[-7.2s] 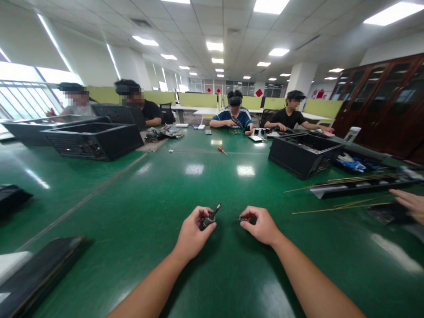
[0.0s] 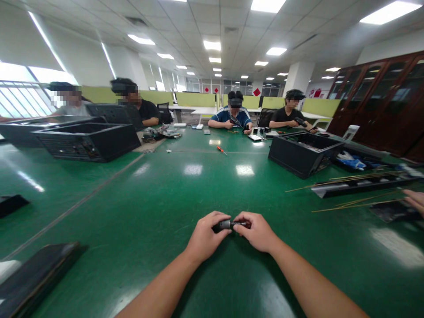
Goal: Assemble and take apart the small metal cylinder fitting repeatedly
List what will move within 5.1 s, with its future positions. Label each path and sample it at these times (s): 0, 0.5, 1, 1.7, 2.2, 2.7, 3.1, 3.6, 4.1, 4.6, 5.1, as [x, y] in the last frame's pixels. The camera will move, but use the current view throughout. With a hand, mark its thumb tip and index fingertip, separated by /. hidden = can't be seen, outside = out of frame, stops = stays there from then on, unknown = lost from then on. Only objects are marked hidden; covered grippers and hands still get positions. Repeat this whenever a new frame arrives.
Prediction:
metal cylinder fitting with shaft: [225, 224] [224, 225] [224, 223] [223, 221] [221, 220] [221, 220] [221, 220] [222, 218] [221, 219] [222, 218] [213, 211]
small dark metal sleeve: [241, 223] [241, 224] [239, 223] [239, 219] [239, 218] [240, 218] [240, 217] [241, 216] [242, 216] stops
left hand: [229, 230]/[232, 220] [228, 229]/[231, 220] [228, 229]/[230, 218] [227, 227]/[228, 216] [226, 226]/[227, 215] [226, 225]/[227, 215] [226, 225]/[227, 214] [226, 225]/[227, 214] [226, 225]/[226, 214] [226, 224]/[226, 214] [218, 213]/[216, 204]
right hand: [235, 227]/[233, 226] [236, 227]/[234, 226] [235, 223]/[235, 227] [237, 223]/[236, 221] [237, 220]/[236, 220] [238, 218]/[235, 219] [238, 220]/[236, 219] [239, 218]/[236, 217] [241, 218]/[238, 216] [243, 219]/[240, 215] [244, 219]/[243, 217]

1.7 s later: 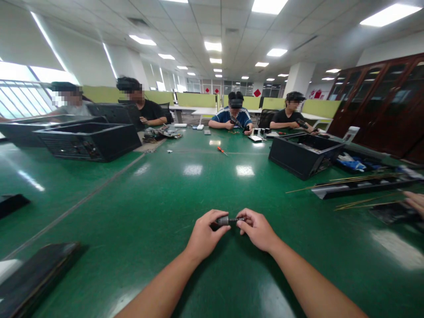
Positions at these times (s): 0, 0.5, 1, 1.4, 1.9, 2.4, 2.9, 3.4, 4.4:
metal cylinder fitting with shaft: [224, 221] [223, 220] [222, 220] [223, 220] [223, 218] [222, 219] [223, 218] [214, 211] hidden
left hand: [228, 227]/[229, 216] [228, 226]/[228, 215] [227, 225]/[228, 215] [227, 225]/[228, 215] [227, 225]/[228, 214] [227, 225]/[228, 214] [227, 225]/[227, 214] [219, 213]/[217, 204] unknown
right hand: [238, 223]/[237, 221] [238, 220]/[237, 220] [239, 218]/[236, 219] [239, 220]/[237, 219] [240, 218]/[238, 218] [242, 218]/[239, 216] [244, 219]/[241, 216] [245, 219]/[244, 217] [242, 209]/[244, 220]

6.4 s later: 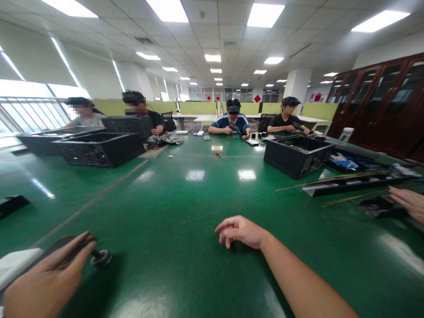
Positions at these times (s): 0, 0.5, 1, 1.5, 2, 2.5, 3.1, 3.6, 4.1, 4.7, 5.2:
metal cylinder fitting with shaft: [101, 258] [101, 252] [102, 248] [205, 201] [211, 210] [214, 214] [214, 217] [213, 214] stops
small dark metal sleeve: hidden hidden hidden [207, 194] [222, 210] [227, 215] [228, 217] [227, 214] stops
right hand: [222, 235]/[216, 234] [222, 236]/[216, 234] [222, 238]/[216, 235] [226, 206]/[226, 204] [224, 222]/[219, 208] [223, 221]/[221, 217] [222, 223]/[221, 221] [221, 216]/[221, 217] [222, 216]/[221, 215] [223, 215]/[223, 216] [225, 215]/[225, 214]

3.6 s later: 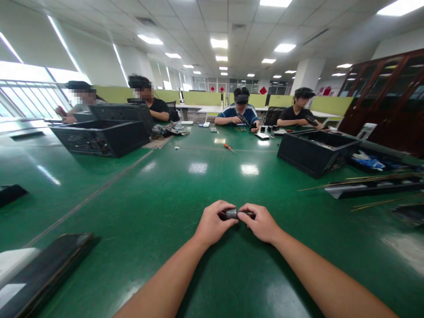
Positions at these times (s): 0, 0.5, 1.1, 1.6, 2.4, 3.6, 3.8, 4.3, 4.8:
metal cylinder fitting with shaft: [231, 214] [231, 212] [230, 211] [230, 211] [229, 210] [229, 209] [229, 209] [213, 196] [150, 218]
left hand: [236, 220]/[237, 210] [236, 219]/[236, 208] [235, 219]/[235, 207] [234, 217]/[234, 207] [234, 216]/[234, 205] [234, 216]/[234, 205] [234, 216]/[233, 205] [217, 197]/[215, 189] [163, 221]/[154, 213]
right hand: [239, 215]/[239, 217] [240, 216]/[239, 215] [241, 215]/[240, 215] [243, 215]/[243, 213] [245, 214]/[245, 213] [250, 207]/[250, 218] [250, 207]/[250, 219] [249, 203]/[249, 219] [244, 207]/[247, 218]

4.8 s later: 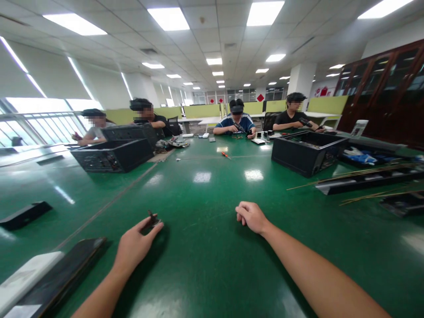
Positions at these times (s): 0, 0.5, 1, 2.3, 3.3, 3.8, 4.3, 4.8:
metal cylinder fitting with shaft: [153, 221] [124, 250] [124, 250] [124, 250] [147, 228] [219, 218] stops
small dark metal sleeve: [234, 218] [224, 226] [229, 231] hidden [144, 221] [232, 217] [233, 217] [233, 220]
left hand: [164, 224]/[157, 218] [155, 236]/[152, 226] [234, 236]/[237, 227] unknown
right hand: [236, 208]/[239, 218] [225, 228]/[222, 228] [231, 232]/[229, 239] [233, 222]/[227, 218] [233, 221]/[227, 217] [234, 229]/[228, 212] [228, 221]/[227, 223] [227, 223]/[225, 224]

